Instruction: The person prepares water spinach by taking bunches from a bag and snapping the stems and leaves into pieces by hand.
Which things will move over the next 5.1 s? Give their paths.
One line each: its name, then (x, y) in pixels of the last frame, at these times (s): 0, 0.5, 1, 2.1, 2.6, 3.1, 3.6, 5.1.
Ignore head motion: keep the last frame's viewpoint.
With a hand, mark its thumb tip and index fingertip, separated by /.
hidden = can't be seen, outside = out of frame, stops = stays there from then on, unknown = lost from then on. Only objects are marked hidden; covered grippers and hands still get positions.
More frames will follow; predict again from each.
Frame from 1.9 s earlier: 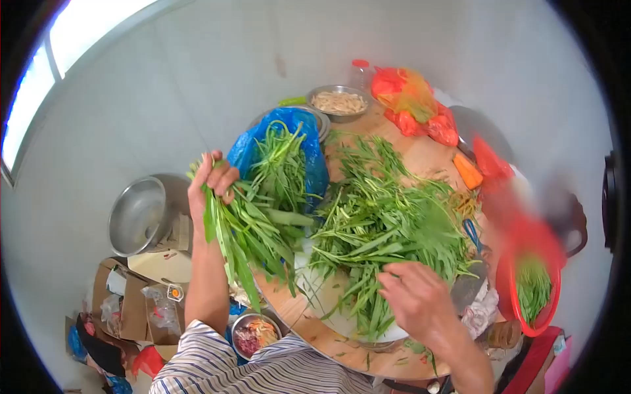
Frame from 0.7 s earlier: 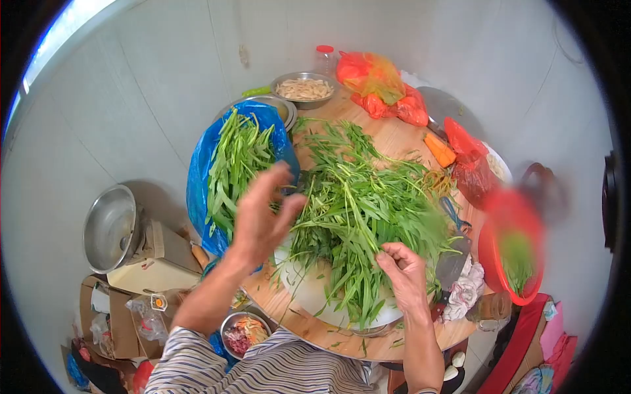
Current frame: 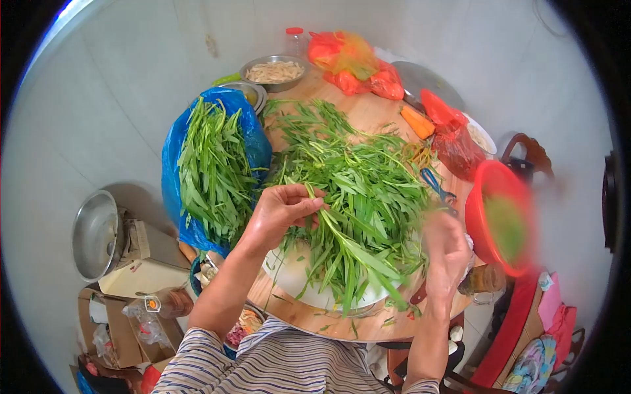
bunch of water spinach stalks: (330, 222) (328, 221) (321, 252) (293, 230) (297, 246) (303, 248) (309, 250) (277, 238)
handful of leafy water spinach tips: hidden hidden hidden (362, 238) (356, 239) (358, 250) (365, 250) (365, 240)
left hand: (321, 200)/(323, 197) (323, 207)/(318, 212) (317, 257)/(312, 249) (297, 223)/(300, 223) (314, 231)/(315, 234) (321, 234)/(322, 238) (328, 233)/(329, 230) (263, 212)/(271, 213)
right hand: (424, 229)/(427, 217) (356, 244)/(357, 237) (359, 245)/(350, 250) (347, 240)/(348, 234) (339, 240)/(341, 243) (340, 244)/(338, 241) (362, 225)/(356, 231) (367, 224)/(362, 225)

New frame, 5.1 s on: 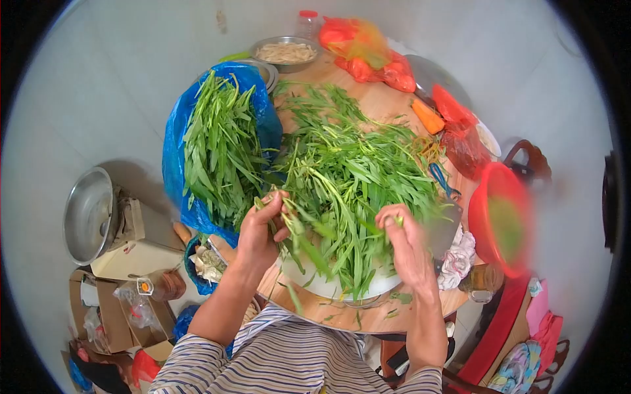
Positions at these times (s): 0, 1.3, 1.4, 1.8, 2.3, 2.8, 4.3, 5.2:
bunch of water spinach stalks: (291, 225) (323, 204) (323, 205) (329, 211) (321, 226) (311, 230) (321, 221) (324, 227)
handful of leafy water spinach tips: (386, 231) (387, 254) (386, 248) (380, 254) (365, 250) (364, 239) (413, 278) (402, 271)
left hand: (278, 196)/(286, 198) (321, 187)/(323, 178) (319, 189)/(321, 178) (325, 199)/(325, 188) (319, 216)/(322, 208) (308, 226)/(307, 214) (341, 204)/(347, 200) (341, 207)/(340, 202)
right hand: (390, 215)/(383, 216) (357, 243)/(356, 247) (360, 241)/(362, 237) (369, 239)/(370, 231) (360, 246)/(366, 233) (354, 223)/(354, 222) (395, 260)/(398, 254) (395, 256)/(398, 249)

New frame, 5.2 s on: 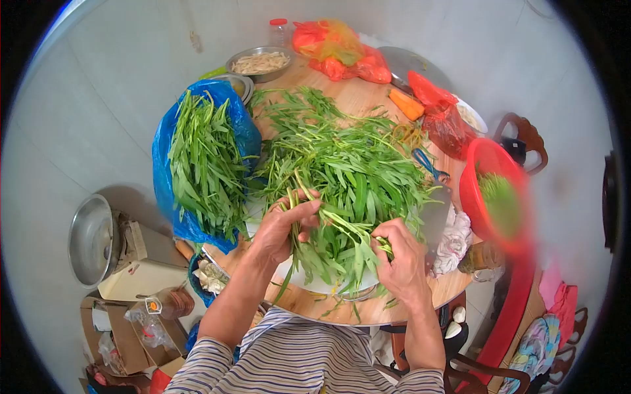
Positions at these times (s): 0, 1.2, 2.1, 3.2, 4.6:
bunch of water spinach stalks: (301, 222) (275, 211) (268, 215) (299, 220) (292, 213)
handful of leafy water spinach tips: (385, 256) (402, 237) (382, 177) (398, 253) (375, 250)
left hand: (315, 200)/(315, 196) (270, 182)/(281, 188) (264, 184)/(274, 189) (314, 190)/(318, 194) (305, 179)/(299, 180)
right hand: (376, 242)/(378, 234) (419, 182)/(408, 194) (361, 160)/(370, 151) (376, 233)/(380, 227) (359, 238)/(357, 228)

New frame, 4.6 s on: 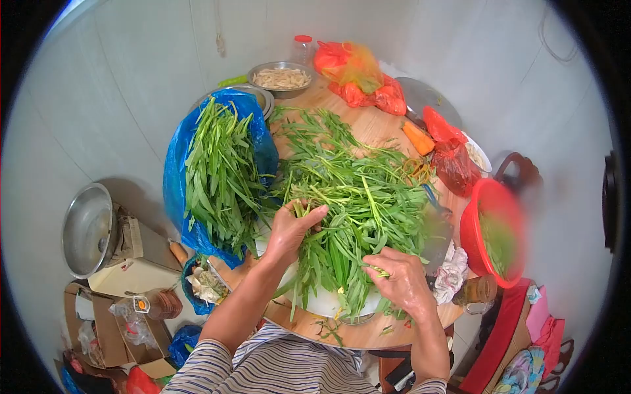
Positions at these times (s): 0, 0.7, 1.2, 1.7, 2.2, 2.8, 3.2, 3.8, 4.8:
bunch of water spinach stalks: (308, 238) (281, 237) (320, 244) (312, 246) (301, 242) (307, 245) (310, 246) (311, 248) (302, 252)
handful of leafy water spinach tips: (385, 281) (407, 241) (378, 287) (428, 304) (432, 294) (388, 280) (375, 274) (419, 281) (398, 273)
left hand: (325, 207)/(318, 207) (287, 210)/(281, 204) (339, 222)/(335, 218) (329, 220)/(324, 215) (309, 216)/(306, 209) (320, 226)/(319, 217) (322, 224)/(322, 217) (320, 224)/(318, 214) (302, 230)/(307, 210)
right hand: (370, 269)/(370, 259) (397, 228)/(402, 224) (366, 278)/(370, 267) (417, 283)/(421, 275) (429, 267)/(435, 257) (381, 264)/(384, 256) (370, 265)/(371, 256) (453, 244)/(440, 246) (387, 255)/(391, 246)

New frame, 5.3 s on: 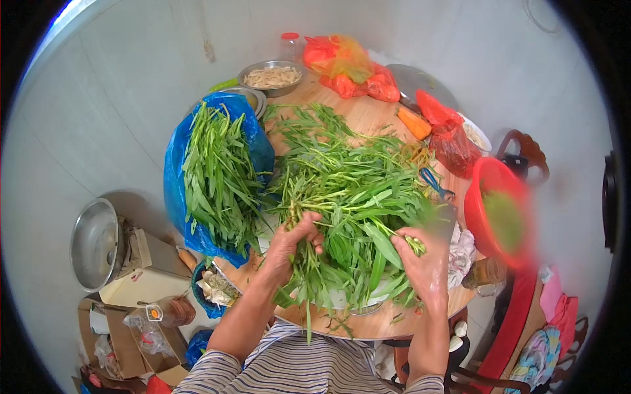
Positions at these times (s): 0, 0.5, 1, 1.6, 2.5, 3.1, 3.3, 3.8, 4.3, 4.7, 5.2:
bunch of water spinach stalks: (303, 251) (303, 245) (297, 242) (304, 253) (310, 256) (286, 242) (288, 246) (300, 257) (313, 259) (314, 258) (318, 249)
handful of leafy water spinach tips: (411, 261) (404, 274) (423, 272) (372, 268) (371, 282) (390, 286) (400, 284) (417, 276) (417, 274) (382, 216) (381, 252)
left hand: (305, 211)/(319, 218) (312, 203)/(309, 206) (305, 210)/(300, 205) (319, 222)/(312, 215) (331, 232)/(322, 227) (274, 206)/(281, 206) (282, 210)/(288, 210) (304, 220)/(306, 222) (325, 231)/(329, 231) (331, 229)/(332, 229) (329, 216)/(329, 209)
right hand: (398, 238)/(402, 233) (392, 253)/(395, 247) (412, 248)/(415, 240) (360, 254)/(358, 244) (359, 248)/(351, 255) (392, 246)/(379, 248) (401, 241)/(390, 244) (410, 240)/(401, 241) (402, 242)/(396, 240) (371, 200)/(372, 190) (373, 231)/(368, 220)

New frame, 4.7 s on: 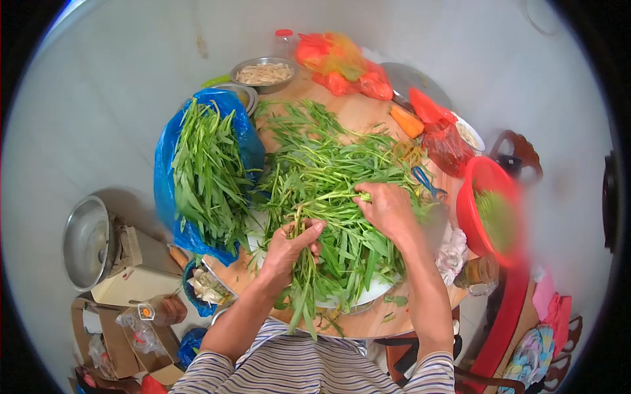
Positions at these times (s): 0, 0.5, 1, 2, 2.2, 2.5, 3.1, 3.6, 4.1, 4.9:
bunch of water spinach stalks: (303, 256) (307, 247) (276, 244) (304, 265) (306, 266) (291, 262) (290, 267) (283, 270) (271, 258) (277, 266)
handful of leafy water spinach tips: (373, 215) (371, 251) (393, 254) (364, 263) (387, 261) (430, 290) (389, 263) (376, 280) (359, 255) (346, 265)
left hand: (320, 227)/(322, 227) (318, 215)/(319, 207) (263, 201)/(278, 200) (307, 228)/(313, 223) (307, 231)/(312, 226) (287, 224)/(293, 220) (292, 232)/(301, 229) (281, 240)/(291, 242) (269, 224)/(271, 220) (286, 233)/(287, 230)
right hand: (361, 198)/(362, 188) (363, 230)/(358, 219) (380, 232)/(386, 222) (356, 240)/(357, 232) (367, 240)/(369, 235) (438, 258)/(436, 255) (382, 247)/(386, 239) (385, 248)/(377, 254) (344, 235)/(348, 226) (342, 244)/(336, 233)

